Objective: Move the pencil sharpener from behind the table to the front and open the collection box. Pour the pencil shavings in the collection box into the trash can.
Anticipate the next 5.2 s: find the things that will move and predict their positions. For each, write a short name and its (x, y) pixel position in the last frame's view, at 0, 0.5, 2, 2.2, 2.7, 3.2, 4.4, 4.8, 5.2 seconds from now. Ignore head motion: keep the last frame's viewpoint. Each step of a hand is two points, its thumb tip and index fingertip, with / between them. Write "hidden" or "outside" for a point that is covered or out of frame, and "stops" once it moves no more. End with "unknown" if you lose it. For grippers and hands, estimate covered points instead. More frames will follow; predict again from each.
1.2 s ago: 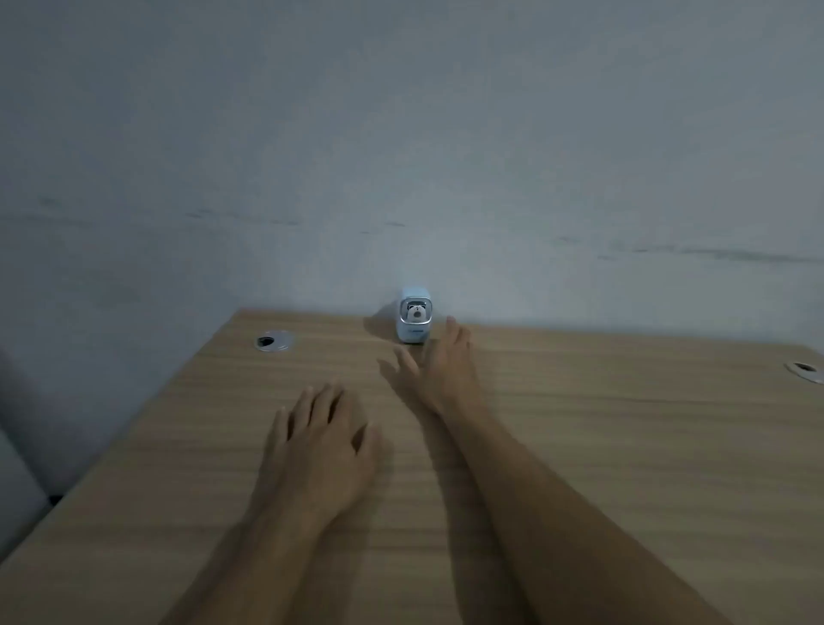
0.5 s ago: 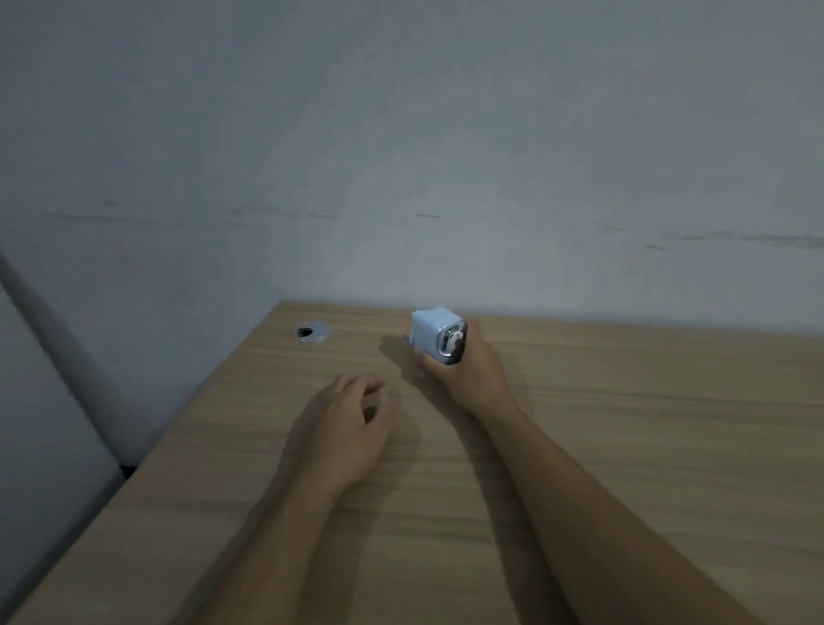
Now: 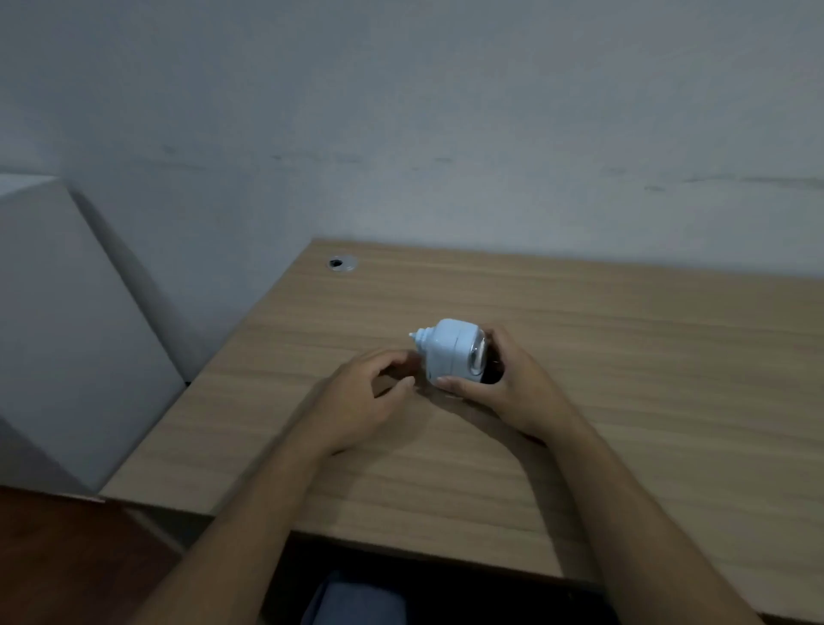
light blue pencil sharpener: (453, 353) (441, 373) (457, 374) stops
light blue shavings collection box: hidden hidden (92, 550) outside outside outside outside outside (219, 455)
left hand: (408, 381)/(415, 358) (433, 410)/(429, 367) (64, 608)/(67, 519) outside/(2, 615) outside outside outside outside (203, 497)/(196, 437)
right hand: (442, 385)/(462, 343) (445, 412)/(448, 351) (131, 576)/(132, 493) outside/(77, 575) outside outside outside outside (394, 368)/(400, 329)

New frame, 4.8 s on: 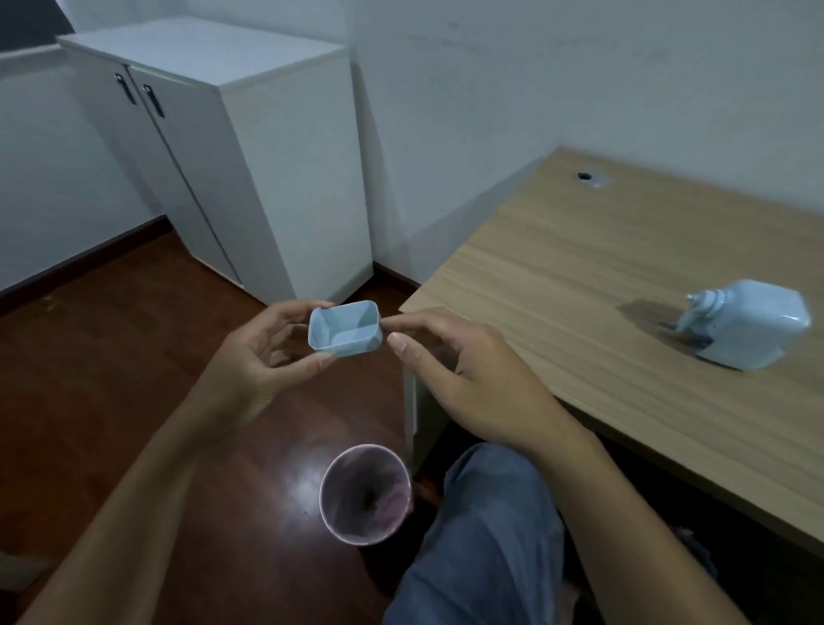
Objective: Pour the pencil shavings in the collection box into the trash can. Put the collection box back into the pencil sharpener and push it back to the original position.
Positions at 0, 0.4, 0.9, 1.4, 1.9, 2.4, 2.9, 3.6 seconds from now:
light blue pencil sharpener: (753, 323) (753, 323) (730, 319) (725, 323) (716, 320) (707, 308) (745, 258) (755, 194)
light blue shavings collection box: (345, 329) (532, 306) (673, 334) (682, 320) hidden hidden hidden hidden
left hand: (336, 365)/(332, 313) (515, 334)/(514, 285) (654, 353)/(661, 303) (674, 340)/(666, 257) (705, 338)/(677, 256) (670, 315)/(694, 296) (717, 291)/(713, 255) (744, 225)/(738, 191)
right hand: (400, 334)/(384, 319) (764, 281)/(780, 243) (739, 343)/(760, 299) (741, 341)/(758, 303) (723, 345)/(767, 312) (720, 343)/(749, 301) (738, 278)/(763, 249) (745, 210)/(760, 191)

